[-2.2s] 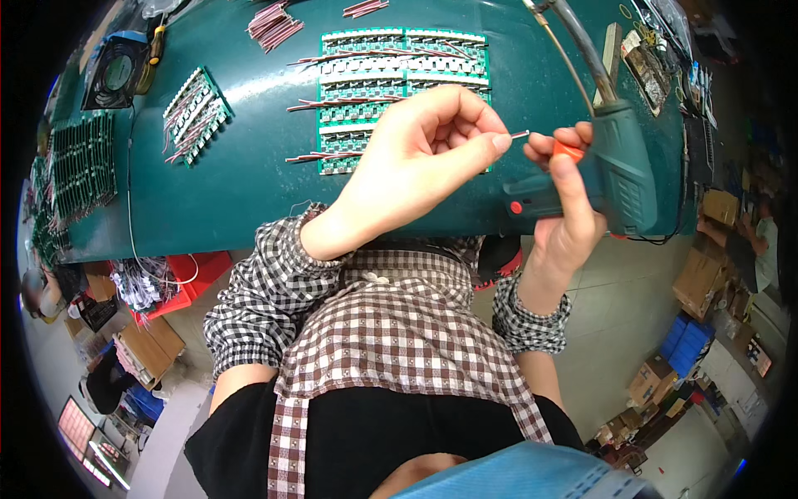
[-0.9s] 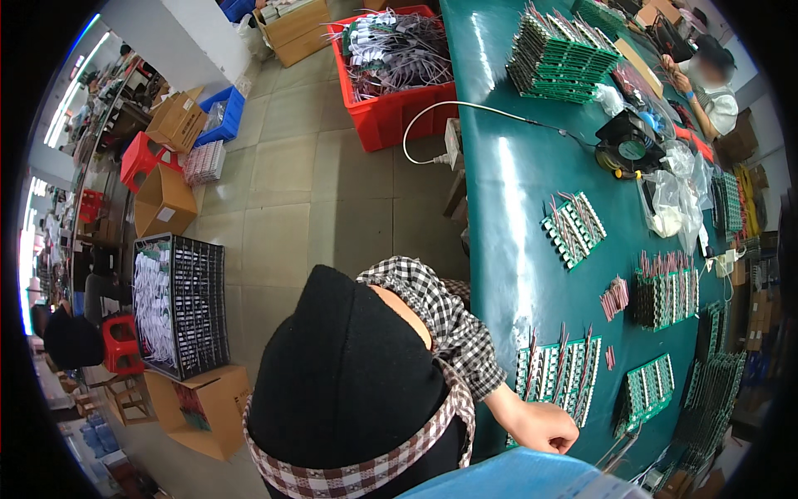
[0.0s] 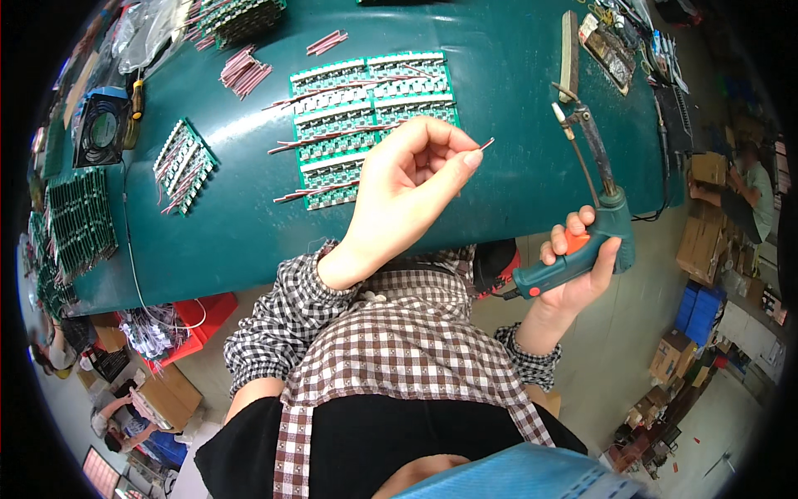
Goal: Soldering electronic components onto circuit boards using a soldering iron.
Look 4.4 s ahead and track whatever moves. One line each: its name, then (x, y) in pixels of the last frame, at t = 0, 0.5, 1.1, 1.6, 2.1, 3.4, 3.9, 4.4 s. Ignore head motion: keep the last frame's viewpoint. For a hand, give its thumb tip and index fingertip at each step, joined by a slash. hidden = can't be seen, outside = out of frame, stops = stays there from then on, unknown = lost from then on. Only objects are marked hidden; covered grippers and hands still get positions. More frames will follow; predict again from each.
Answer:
green soldering gun: (607, 225) (594, 232) (575, 239) (612, 224) (573, 176) (729, 280) (628, 244) (586, 255)
short red and white wire: (484, 146) (477, 134) (483, 127) (474, 142) (493, 185) (427, 174) hidden hidden
left hand: (474, 160)/(468, 153) (470, 147)/(473, 139) (478, 130)/(485, 133) (469, 162)/(462, 144) (476, 194)/(480, 180) (432, 171)/(432, 163) (440, 170)/(439, 168) (441, 170)/(437, 167)
right hand: (621, 242)/(586, 217) (601, 257)/(567, 228) (579, 267)/(546, 235) (606, 245)/(581, 214) (505, 182)/(538, 155) (749, 276)/(731, 231) (626, 264)/(603, 232) (570, 272)/(563, 250)

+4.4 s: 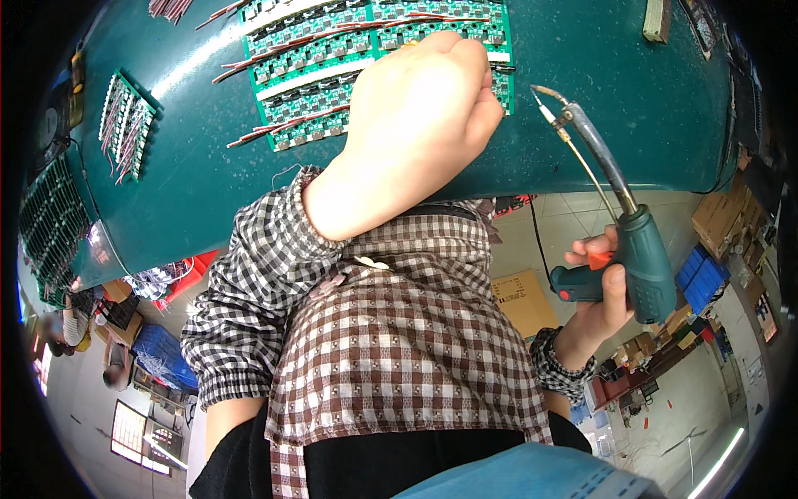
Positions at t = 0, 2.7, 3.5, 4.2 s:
green soldering gun: (640, 247) (625, 239) stops
right hand: (618, 265)/(613, 223) (592, 259)/(598, 225) (591, 262)/(594, 226) (587, 261)/(591, 223)

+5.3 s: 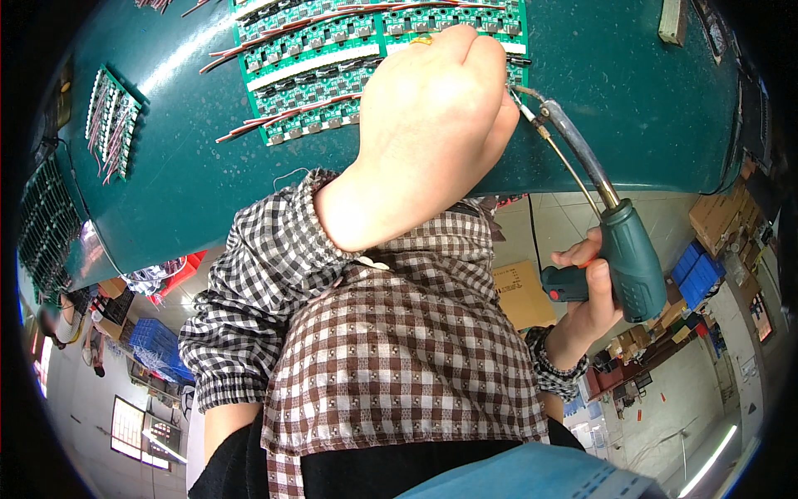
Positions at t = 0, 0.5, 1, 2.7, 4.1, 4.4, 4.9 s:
green soldering gun: hidden (632, 247) (626, 247) (626, 248) (672, 177) (704, 163) (706, 137)

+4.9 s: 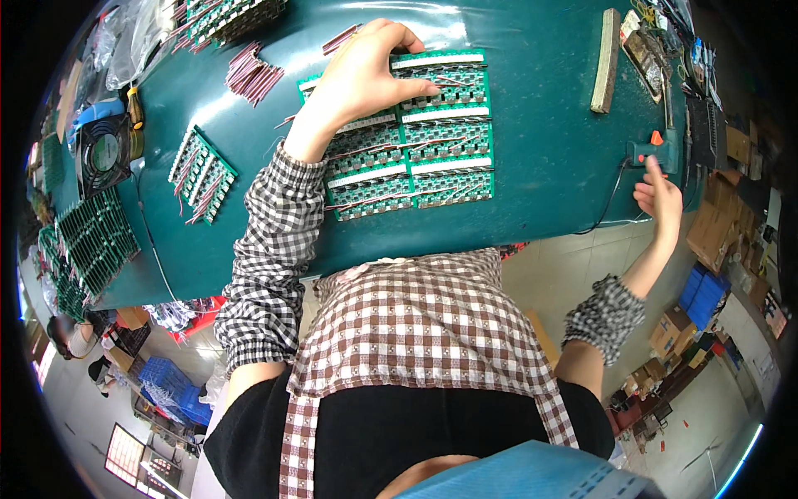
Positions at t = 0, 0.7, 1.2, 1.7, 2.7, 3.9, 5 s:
green circuit board panel with wires: (446, 130) (509, 135) (501, 142) (555, 136) (411, 139) outside outside
green circuit board panel with wires: (365, 147) (388, 145) (379, 150) (357, 155) (345, 175) outside hidden
left hand: (427, 87)/(413, 49) (357, 104)/(328, 83) (352, 118)/(325, 94) (345, 104)/(320, 70) (353, 78)/(357, 63) unknown
right hand: (652, 156)/(643, 170) (574, 60)/(558, 45) (583, 70)/(568, 53) (605, 119)/(586, 103) (468, 101)/(455, 99) unknown

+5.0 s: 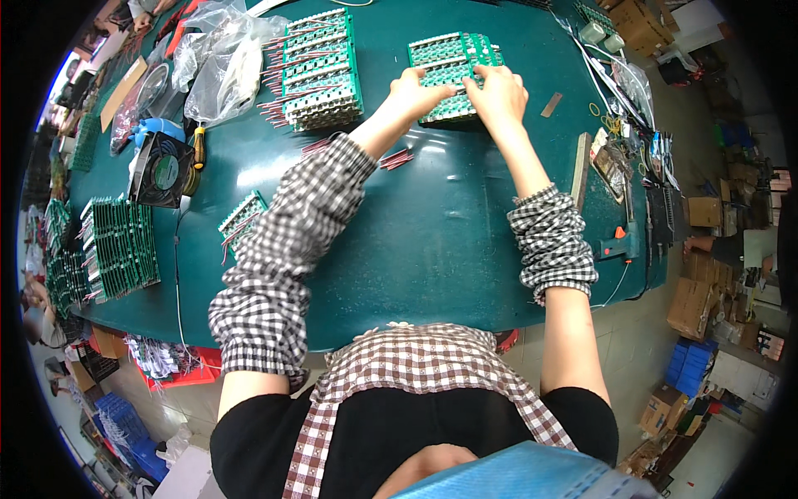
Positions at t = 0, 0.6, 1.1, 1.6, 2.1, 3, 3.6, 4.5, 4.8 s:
green circuit board panel: (440, 71) (430, 74) (411, 88) (419, 142) (402, 196) (405, 248) (416, 249) stops
green circuit board panel: hidden hidden (444, 59) (418, 64) (476, 92) (519, 213) (483, 235) (484, 241) (482, 242)
left hand: (462, 91)/(425, 71) (427, 84)/(399, 75) (403, 97)/(401, 88) (410, 156)/(411, 134) (390, 215)/(397, 194) (394, 264)/(393, 241) (428, 278)/(428, 221) (426, 278)/(429, 229) unknown
right hand: (471, 83)/(483, 71) (446, 87)/(453, 77) (462, 68)/(463, 59) (442, 83)/(456, 78) (526, 112)/(528, 105) (540, 251)/(541, 243) (472, 242)/(507, 208) (486, 240)/(508, 207) (483, 240)/(506, 208)

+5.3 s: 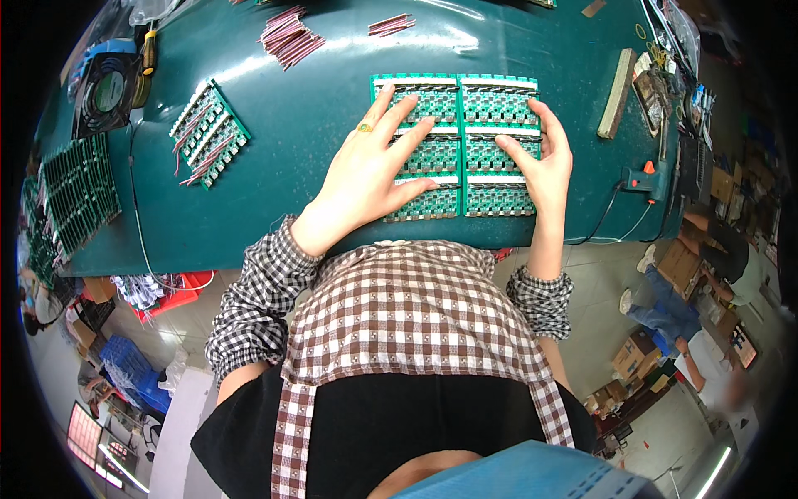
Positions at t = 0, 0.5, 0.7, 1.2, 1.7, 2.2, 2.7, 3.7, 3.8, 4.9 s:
left hand: (425, 180)/(433, 121) (427, 175)/(432, 118) (424, 180)/(432, 121) (520, 292)/(604, 269) unknown
right hand: (499, 139)/(531, 105) (493, 138)/(522, 113) (491, 145)/(518, 120) (534, 65)/(549, 42) outside outside outside outside outside outside

